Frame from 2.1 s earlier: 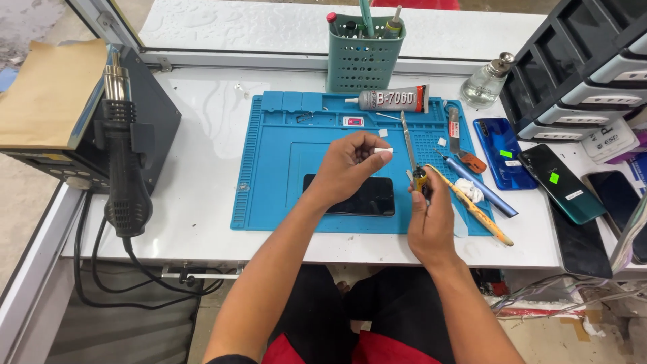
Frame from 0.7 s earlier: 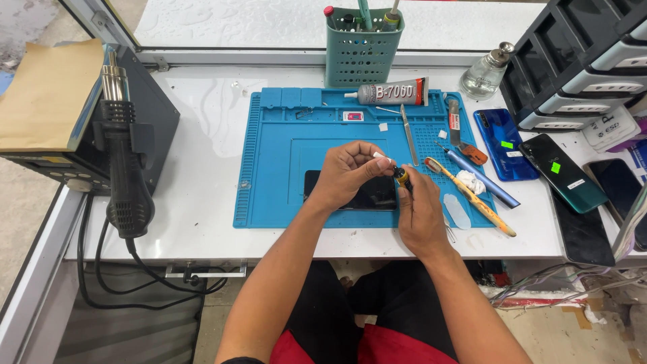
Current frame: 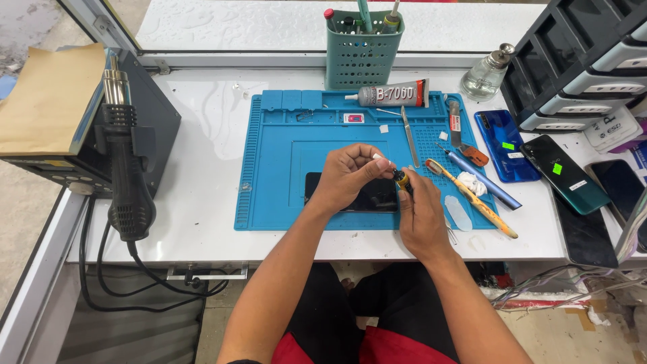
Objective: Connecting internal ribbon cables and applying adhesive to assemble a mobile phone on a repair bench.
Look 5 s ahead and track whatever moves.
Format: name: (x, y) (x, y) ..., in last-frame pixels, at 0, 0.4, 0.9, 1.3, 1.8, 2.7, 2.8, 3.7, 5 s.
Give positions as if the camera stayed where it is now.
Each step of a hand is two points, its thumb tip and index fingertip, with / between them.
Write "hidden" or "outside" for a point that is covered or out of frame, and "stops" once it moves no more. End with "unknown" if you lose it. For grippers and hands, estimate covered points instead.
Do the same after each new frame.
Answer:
small yellow and black glue tube: (402, 180) (401, 180) (400, 181) (399, 184) (400, 183) (406, 189) (408, 193) (355, 117) (354, 117)
small white glue cap: (377, 158) (378, 158) (377, 159) (378, 162) (387, 169) (393, 172) (395, 176) hidden hidden
black-screen phone with silver edge: (357, 193) (357, 193) (357, 193) (357, 193) (357, 193) (357, 193) (357, 193) (357, 193) (366, 174)
left hand: (390, 161)/(387, 161) (390, 162)/(387, 161) (388, 163)/(385, 161) (389, 167)/(387, 163) (392, 171)/(396, 167) (399, 166)/(402, 159) (397, 169)/(406, 157) (326, 106)/(331, 101) (375, 170)/(363, 164)
right hand: (405, 194)/(404, 170) (405, 193)/(404, 170) (403, 193)/(402, 171) (403, 193)/(401, 172) (405, 193)/(402, 171) (414, 199)/(412, 180) (416, 199)/(414, 181) (404, 196)/(411, 180) (402, 198)/(416, 176)

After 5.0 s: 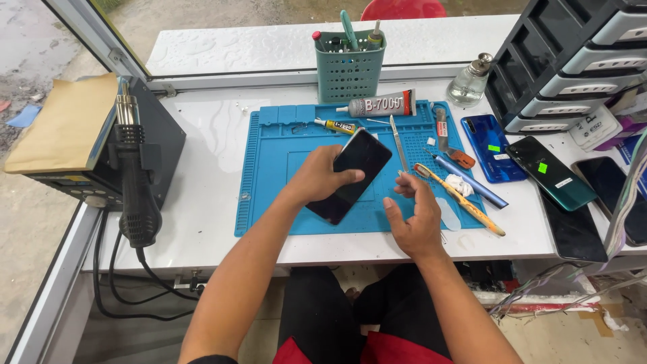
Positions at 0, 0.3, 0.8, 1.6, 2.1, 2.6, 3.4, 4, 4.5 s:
black-screen phone with silver edge: (350, 176) (372, 162) (372, 166) (369, 167) (374, 166) (365, 162) (359, 161) (364, 158) (361, 156)
left hand: (362, 174)/(351, 169) (379, 144)/(376, 153) (386, 161)/(382, 154) (383, 160)/(379, 159) (391, 168)/(386, 161) (381, 157)/(370, 155) (376, 155)/(363, 153) (374, 156)/(366, 152) (367, 154)/(362, 150)
right hand: (388, 198)/(401, 177) (382, 204)/(383, 195) (397, 193)/(389, 201) (389, 199)/(386, 220) (396, 194)/(390, 215) (381, 205)/(395, 187) (413, 211)/(411, 236) (539, 221)/(537, 240) (641, 131)/(646, 115)

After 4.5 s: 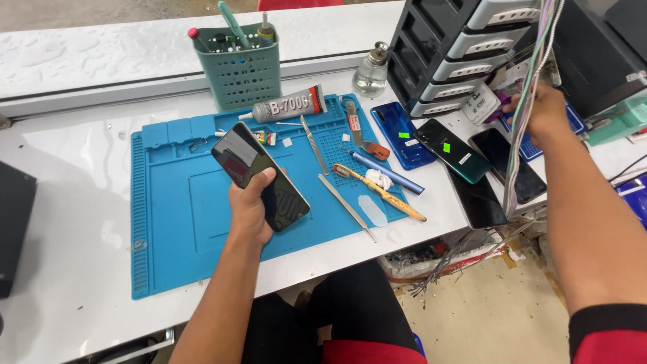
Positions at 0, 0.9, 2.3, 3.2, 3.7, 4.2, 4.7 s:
left hand: (271, 170)/(267, 164) (275, 173)/(268, 167) (269, 172)/(268, 168) (280, 177)/(265, 165) stops
right hand: (512, 104)/(514, 89) (502, 89)/(511, 86) unknown

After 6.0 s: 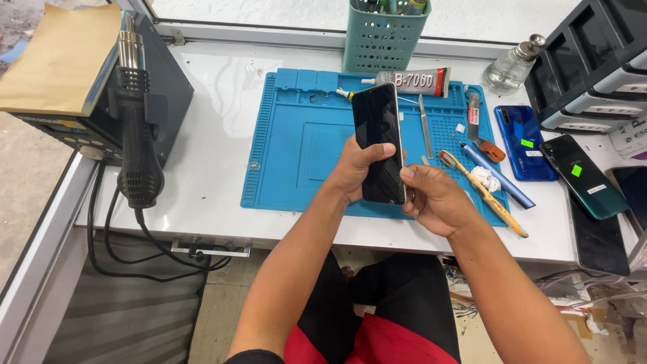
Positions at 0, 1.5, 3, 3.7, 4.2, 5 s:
black-screen phone with silver edge: (379, 144) (374, 159) (374, 167) (379, 163) (377, 166) (384, 170)
left hand: (399, 151)/(388, 140) (375, 132)/(376, 136) (376, 142)/(369, 140) (384, 141)/(378, 138) (386, 142)/(377, 135) (397, 147)/(389, 141)
right hand: (402, 170)/(401, 183) (628, 149)/(626, 148) outside outside (608, 140)/(618, 120) (422, 128)/(415, 123)

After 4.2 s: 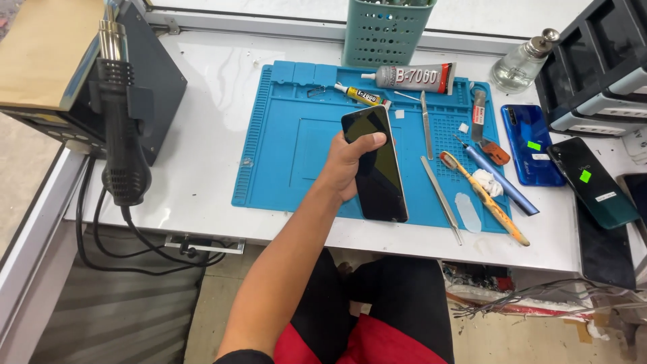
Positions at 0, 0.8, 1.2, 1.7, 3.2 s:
left hand: (385, 140)/(376, 132) (397, 145)/(388, 138) (399, 143)/(389, 136) (399, 139)/(388, 135) (398, 137)/(382, 140)
right hand: (622, 142)/(635, 121) (423, 126)/(415, 120) (418, 124)/(414, 118) (415, 123)/(411, 117) (411, 119)/(409, 112)

